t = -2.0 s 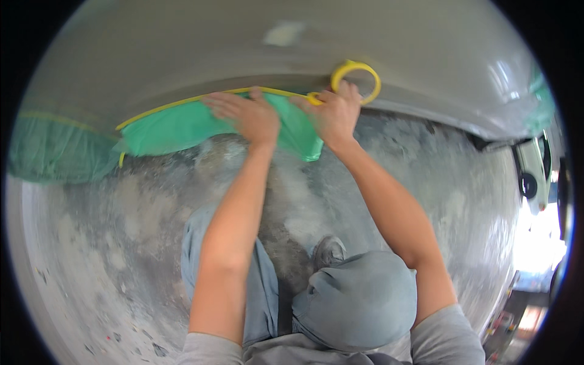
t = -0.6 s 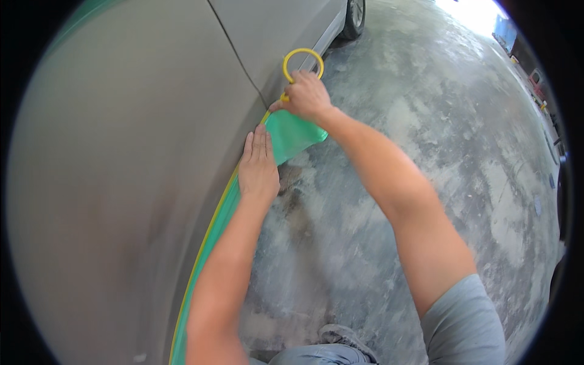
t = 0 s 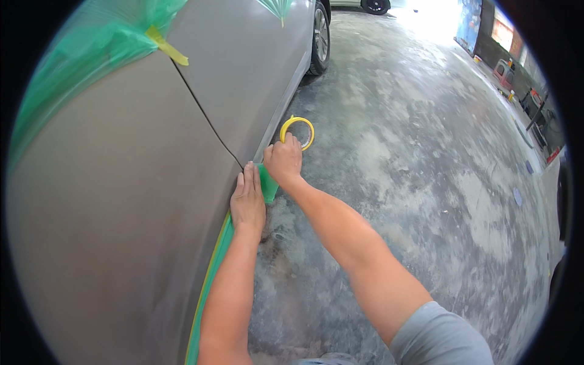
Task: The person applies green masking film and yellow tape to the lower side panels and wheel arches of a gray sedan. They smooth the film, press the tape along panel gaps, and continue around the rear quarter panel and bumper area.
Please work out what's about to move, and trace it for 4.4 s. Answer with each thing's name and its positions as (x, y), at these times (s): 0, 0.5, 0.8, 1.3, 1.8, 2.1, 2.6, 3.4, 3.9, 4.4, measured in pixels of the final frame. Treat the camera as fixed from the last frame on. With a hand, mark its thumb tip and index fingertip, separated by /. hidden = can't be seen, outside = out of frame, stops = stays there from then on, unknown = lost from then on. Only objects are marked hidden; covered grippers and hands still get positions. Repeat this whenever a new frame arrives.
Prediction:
yellow masking tape roll: (297, 133) (293, 133) (289, 141) (417, 182) (410, 206) (440, 191) (326, 255) (319, 234) (221, 341) (222, 352)
green masking film roll: (273, 182) (277, 186) (273, 192) (389, 213) (395, 230) (401, 226) stops
green masking film sheet with yellow taped edge: (217, 255) (252, 222) (226, 218) (249, 232) (225, 277) (228, 284) (216, 299) (210, 331) (200, 363) outside
left hand: (256, 192)/(253, 167) (255, 171)/(253, 171) (254, 170)/(251, 173) (255, 181)/(251, 184) (303, 247)/(300, 245) (320, 250)/(316, 248) (311, 272)/(307, 267) outside outside outside
right hand: (263, 152)/(271, 155) (264, 155)/(274, 156) (262, 160)/(271, 163) (389, 193)/(399, 197) (398, 215)/(408, 217) (421, 199)/(424, 199) (310, 238)/(311, 241) (303, 216)/(305, 220) (205, 328)/(203, 329) (206, 344)/(202, 342)

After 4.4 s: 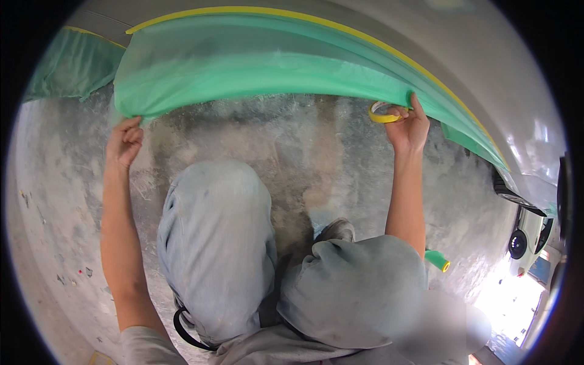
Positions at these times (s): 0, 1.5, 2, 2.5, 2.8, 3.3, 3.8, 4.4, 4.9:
yellow masking tape roll: (384, 112) (367, 101) (369, 101) (381, 95) (363, 102) (377, 94) (399, 103) (417, 117) (430, 133)
green masking film sheet with yellow taped edge: (292, 59) (294, 27) (304, 30) (310, 29) (312, 32) (326, 31) (345, 42) (384, 58) (394, 68)
left hand: (133, 115)/(127, 118) (152, 76)/(152, 66) (174, 42)/(175, 48) (152, 39)/(152, 29) (169, 39)/(169, 31) (196, 33)/(194, 29) (217, 22)/(218, 19) (233, 25)/(235, 23) (224, 25)/(226, 26)
right hand: (410, 100)/(409, 94) (386, 80)/(383, 81) (387, 85)/(385, 83) (392, 74)/(393, 68) (385, 69)/(375, 66) (385, 67)/(387, 65) (412, 80)/(411, 81) (435, 98)/(432, 95) (456, 124)/(444, 116)

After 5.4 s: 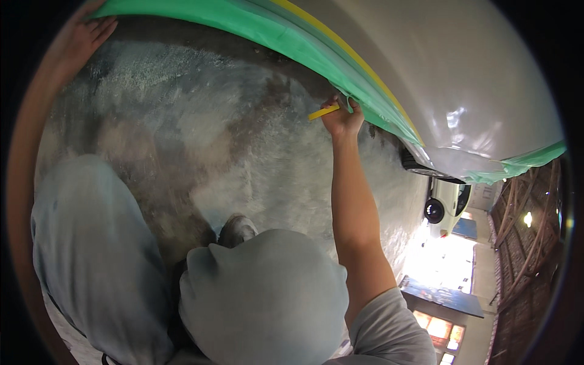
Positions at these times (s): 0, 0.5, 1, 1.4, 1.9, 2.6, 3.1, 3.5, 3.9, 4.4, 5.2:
yellow masking tape roll: (324, 111) (343, 119) (333, 106) (348, 116) (358, 113) (346, 110) (336, 108) (330, 100) hidden hidden hidden
green masking film sheet with yellow taped edge: (292, 38) (303, 48) (334, 71) (345, 73) (348, 57) (337, 43) (331, 55) (328, 50) (333, 51) (323, 41) (336, 55)
right hand: (353, 99)/(341, 93) (359, 112)/(359, 109) (354, 104)/(351, 101) (370, 116)/(367, 109) (379, 105)/(377, 104) (371, 99)/(371, 96) (365, 94)/(359, 90) (359, 89)/(361, 88) (356, 85)/(353, 85) stops

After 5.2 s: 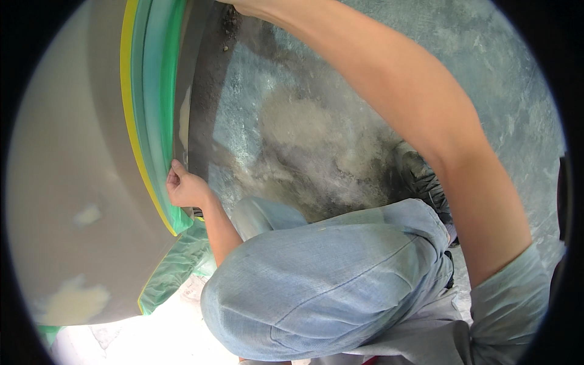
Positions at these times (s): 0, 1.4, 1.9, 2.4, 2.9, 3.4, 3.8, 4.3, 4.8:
yellow masking tape roll: hidden (233, 154) (226, 35) (238, 15) (244, 18) hidden hidden hidden outside
green masking film sheet with yellow taped edge: (152, 78) (153, 186) stops
left hand: (173, 161)/(177, 167) (210, 154)/(218, 147) (183, 147)/(187, 148) (175, 148)/(179, 151) (177, 150)/(185, 156) (217, 87)/(186, 64) (216, 94)/(187, 65) (219, 68)/(201, 32) outside
right hand: outside (229, 172)/(212, 148) (212, 51)/(230, 38) (192, 42)/(208, 22) (189, 44)/(203, 24) (193, 52)/(206, 34) outside outside outside

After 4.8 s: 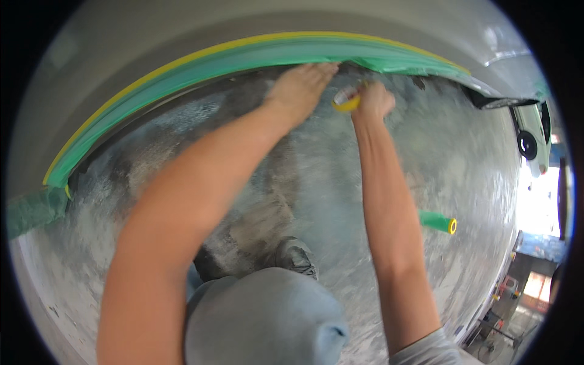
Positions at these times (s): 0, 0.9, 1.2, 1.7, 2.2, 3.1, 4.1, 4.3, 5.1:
yellow masking tape roll: (347, 99) (84, 180) (94, 141) (81, 147) (79, 171) (139, 136) (136, 139) (132, 144) (196, 116)
green masking film sheet with yellow taped edge: (251, 55) (251, 55) (220, 18) (184, 30) (187, 39) (150, 62) stops
left hand: (311, 92)/(332, 68) (65, 159)/(70, 160) (61, 166)/(60, 163) (61, 167)/(63, 169) (73, 170)/(68, 163) (67, 161)/(68, 161) (83, 154)/(90, 161) (100, 133)/(109, 143) (121, 118)/(124, 127)
right hand: (356, 77)/(350, 79) (96, 204)/(84, 155) (115, 168)/(97, 135) (103, 164)/(76, 147) (93, 184)/(73, 167) (129, 138)/(142, 130) (113, 124)/(129, 123) (109, 125)/(123, 127) (166, 94)/(183, 99)

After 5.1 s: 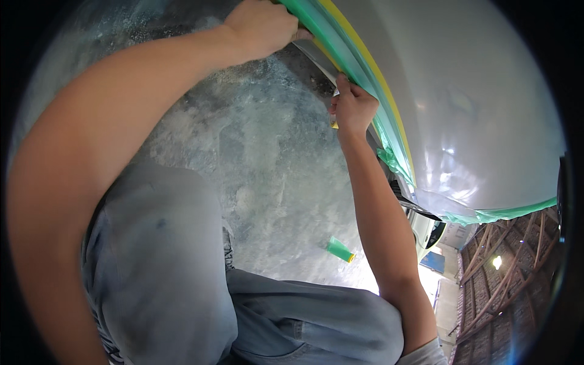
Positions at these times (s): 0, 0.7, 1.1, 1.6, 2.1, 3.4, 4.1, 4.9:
yellow masking tape roll: (335, 111) (312, 139) (293, 82) outside outside outside outside outside
green masking film sheet with yellow taped edge: (360, 73) (360, 73) (360, 73) (314, 16) (312, 12) outside outside outside
left hand: (304, 36)/(275, 32) (333, 80)/(303, 82) outside outside outside outside outside outside
right hand: (339, 76)/(334, 88) (327, 117)/(320, 118) (254, 101)/(293, 36) (157, 35)/outside (178, 23)/outside (177, 33)/(198, 17) (185, 37)/(205, 22) unknown

